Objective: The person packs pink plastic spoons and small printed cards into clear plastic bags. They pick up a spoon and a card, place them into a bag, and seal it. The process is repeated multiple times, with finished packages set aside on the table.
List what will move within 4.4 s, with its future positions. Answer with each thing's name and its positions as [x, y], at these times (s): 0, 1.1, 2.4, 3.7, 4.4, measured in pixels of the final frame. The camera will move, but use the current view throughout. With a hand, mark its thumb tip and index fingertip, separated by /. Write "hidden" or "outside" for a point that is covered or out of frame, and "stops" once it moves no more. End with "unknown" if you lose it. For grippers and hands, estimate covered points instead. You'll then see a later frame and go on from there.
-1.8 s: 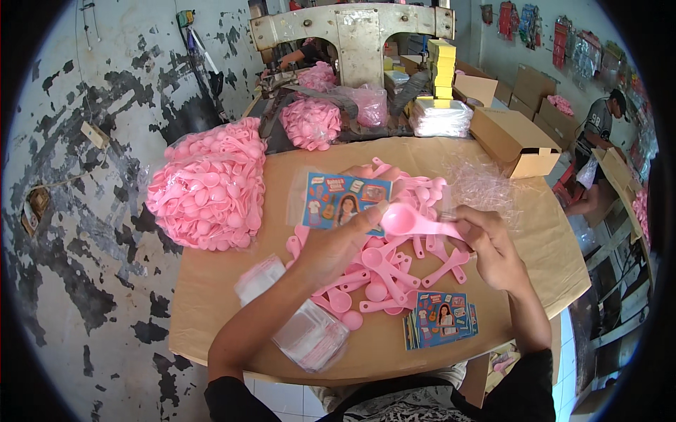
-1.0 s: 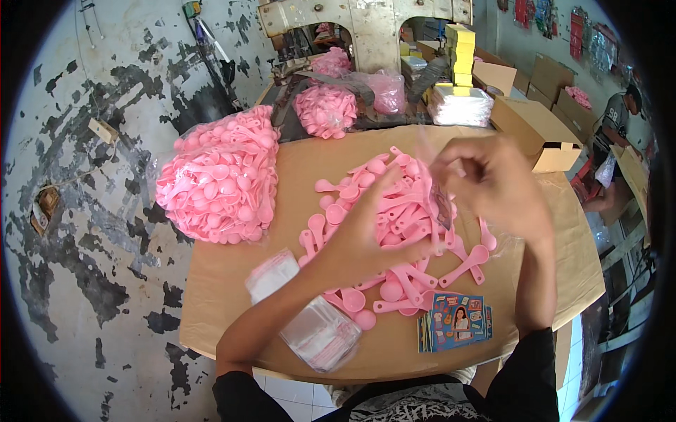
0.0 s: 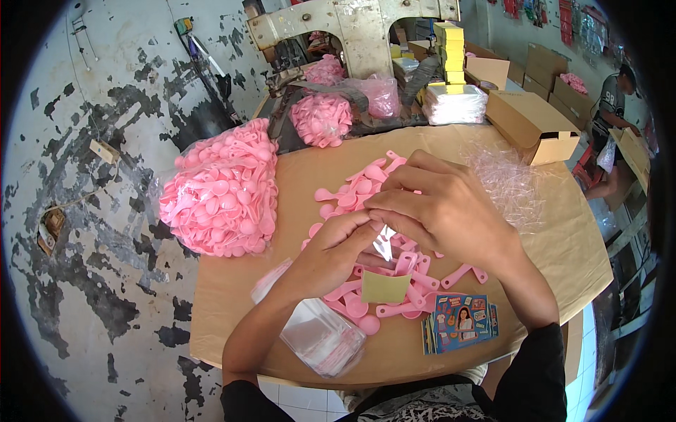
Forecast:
clear plastic bag: [386, 258] [382, 279] [382, 235] [390, 257] [390, 263]
blue printed card with yellow back: [384, 287] [363, 302] [379, 268] [387, 277] [388, 273]
pink plastic spoon: [402, 264] [381, 291] [396, 243] [397, 235] [404, 239]
left hand: [377, 217]/[393, 218] [380, 253]/[394, 251] [362, 190]/[393, 180] [382, 204]/[402, 191] [384, 228]/[397, 223]
right hand: [385, 212]/[379, 196] [401, 241]/[397, 228] [523, 144]/[515, 131] [409, 230]/[402, 221] [439, 238]/[420, 239]

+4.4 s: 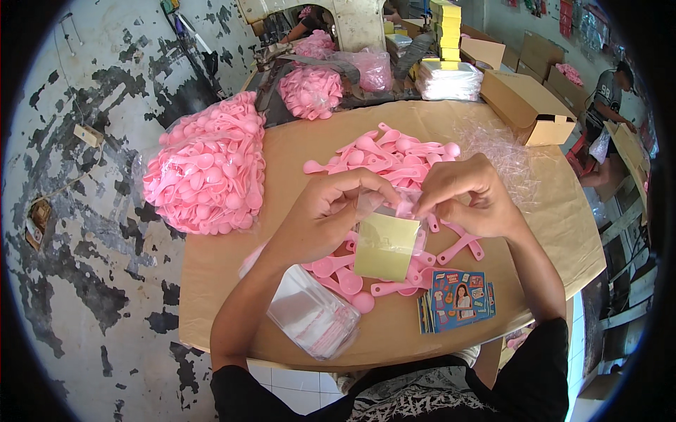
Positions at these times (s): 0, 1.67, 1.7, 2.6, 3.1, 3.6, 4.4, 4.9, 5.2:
clear plastic bag: hidden [301, 293] [301, 293] [316, 213] [371, 198] [398, 173] [386, 181] [421, 213] [426, 220]
blue printed card with yellow back: [459, 299] [459, 299] [459, 299] [459, 299] [458, 293] [456, 201] [467, 202] [445, 221] [438, 216]
left hand: [381, 199]/[395, 194] [249, 261]/[245, 247] [252, 257]/[249, 243] [342, 255]/[357, 218] [402, 201]/[406, 194] [426, 166]/[434, 156] [418, 167]/[430, 164] [440, 200]/[444, 187] [461, 240]/[457, 189]
right hand: [438, 211]/[419, 211] [608, 282]/[613, 272] [609, 269]/[613, 258] [377, 259]/[366, 252] [466, 284]/[460, 267] [459, 206]/[450, 195] [474, 207]/[465, 205] [459, 229]/[446, 221] [457, 230]/[445, 219]

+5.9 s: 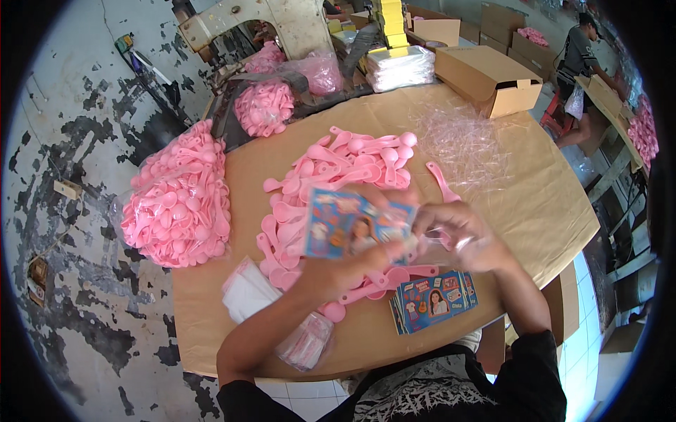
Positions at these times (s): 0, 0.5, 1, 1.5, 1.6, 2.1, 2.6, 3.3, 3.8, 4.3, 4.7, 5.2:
clear plastic bag: [386, 228] [321, 199] [354, 206] [417, 160] [405, 166] [357, 202] [346, 211] [343, 248] [341, 261] [346, 256] [327, 239] [329, 230]
blue printed card with yellow back: [359, 225] [289, 203] [317, 212] [388, 190] [382, 190] [358, 225] [337, 243] [321, 277] [319, 291] [324, 281] [309, 269] [309, 272]
pink plastic spoon: hidden [421, 218] [417, 200] [430, 160] [394, 179] [344, 205] [330, 212] hidden hidden [339, 245] [320, 230] [320, 227]
thin clear adhesive backing strip: hidden hidden hidden hidden hidden hidden hidden hidden hidden [360, 202] [445, 146] [384, 169]
left hand: [392, 250]/[383, 202] [338, 207]/[316, 159] [358, 217]/[342, 168] [286, 165]/[296, 133] [297, 165]/[292, 128] [373, 226]/[374, 188] [321, 183]/[342, 177] [336, 219]/[346, 209] [334, 220]/[348, 200] [337, 225]/[350, 208] [305, 188]/[338, 173] [305, 185]/[333, 178]
right hand: [424, 240]/[418, 237] [432, 225]/[431, 218] [445, 187]/[420, 181] [426, 121]/[426, 121] [419, 119]/[426, 118] [343, 132]/[338, 128] [354, 155]/[342, 139] [361, 182]/[363, 175] [360, 203]/[359, 184] [366, 185]/[370, 178] [459, 109]/[455, 117] [406, 175]/[386, 157]

